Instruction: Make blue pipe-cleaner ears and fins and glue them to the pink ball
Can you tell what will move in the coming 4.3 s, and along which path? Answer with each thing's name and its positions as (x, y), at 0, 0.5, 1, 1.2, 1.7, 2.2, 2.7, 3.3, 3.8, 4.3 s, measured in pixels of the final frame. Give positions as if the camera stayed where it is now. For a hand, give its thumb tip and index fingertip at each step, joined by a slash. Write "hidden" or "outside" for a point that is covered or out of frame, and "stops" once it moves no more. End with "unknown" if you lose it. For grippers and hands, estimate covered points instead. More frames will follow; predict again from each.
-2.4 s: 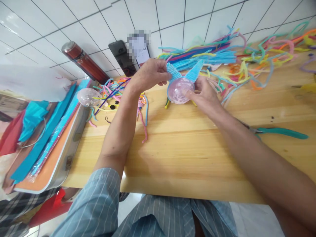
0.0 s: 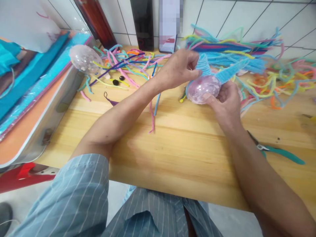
left hand: (198, 75)/(195, 77) (198, 75)/(194, 77) (197, 74)/(194, 78) (198, 73)/(195, 78) (202, 73)/(195, 77) (203, 71)/(199, 75) (208, 70)/(199, 75) (204, 70)/(196, 75) (201, 71)/(197, 75) (199, 73)/(195, 77)

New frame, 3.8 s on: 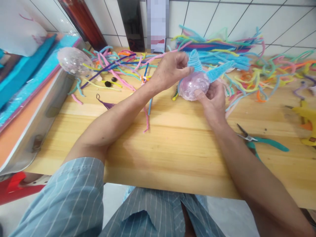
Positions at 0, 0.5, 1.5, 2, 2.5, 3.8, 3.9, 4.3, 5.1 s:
blue triangular pipe-cleaner ear: (195, 61) (193, 62) (193, 63) (192, 63) (193, 60) (209, 32) (204, 27) (216, 64) (210, 107)
yellow hot glue gun: (307, 115) (307, 115) (307, 115) (307, 115) (307, 115) outside hidden outside outside
left hand: (190, 69)/(187, 73) (188, 72)/(185, 75) (187, 72)/(185, 74) (187, 72)/(185, 75) (192, 68)/(183, 69) (219, 45)/(197, 58) (211, 38)/(196, 52) (222, 72)/(210, 73) (213, 114)/(201, 114)
right hand: (192, 92)/(204, 81) (193, 92)/(204, 82) (193, 90)/(203, 81) (190, 93)/(193, 82) (217, 93)/(224, 84) outside outside (278, 97)/(284, 89) (257, 108)/(254, 104)

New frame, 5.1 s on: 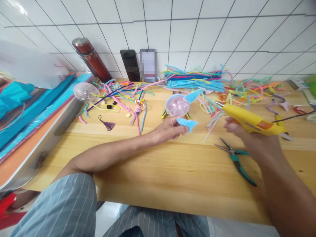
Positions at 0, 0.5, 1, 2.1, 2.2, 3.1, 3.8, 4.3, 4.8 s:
pink ball with attached blue ear: (177, 106) (177, 106) (177, 106) (179, 114) (179, 116) (179, 122) (177, 118) (178, 116) (179, 113)
blue triangular pipe-cleaner ear: (188, 124) (187, 132) (186, 135) (186, 141) stops
yellow hot glue gun: (252, 120) (269, 112) (268, 115) (264, 118) (262, 119) (257, 119) (255, 119) (262, 118) (241, 124)
left hand: (191, 130)/(183, 130) (189, 136)/(184, 137) (188, 140)/(183, 141) (181, 125)/(180, 99) (181, 129)/(181, 103) (178, 142)/(174, 117) (182, 128)/(174, 106) (180, 118)/(176, 102) (182, 111)/(178, 102)
right hand: (227, 123)/(227, 120) (245, 120)/(248, 115) (246, 122)/(248, 117) (242, 120)/(245, 118) (241, 120)/(245, 118) (238, 121)/(240, 118) (236, 122)/(238, 121) (240, 122)/(238, 116) (226, 128)/(228, 126)

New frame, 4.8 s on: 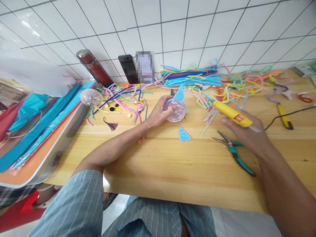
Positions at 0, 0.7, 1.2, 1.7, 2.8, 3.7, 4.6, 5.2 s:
yellow hot glue gun: (233, 115) (215, 116) (214, 119) (213, 121) (212, 122) stops
left hand: (177, 107)/(174, 100) (179, 107)/(180, 96) (184, 101)/(179, 103) (182, 100)/(177, 103) (188, 116)/(182, 101) (187, 116)/(184, 102) (188, 119)/(185, 103) (188, 120)/(185, 103)
right hand: (222, 121)/(224, 119) (207, 122)/(209, 120) (204, 123)/(207, 122) (204, 124)/(206, 122) (204, 125)/(205, 122) (205, 125)/(206, 121) (203, 126)/(206, 125) (203, 126)/(208, 126)

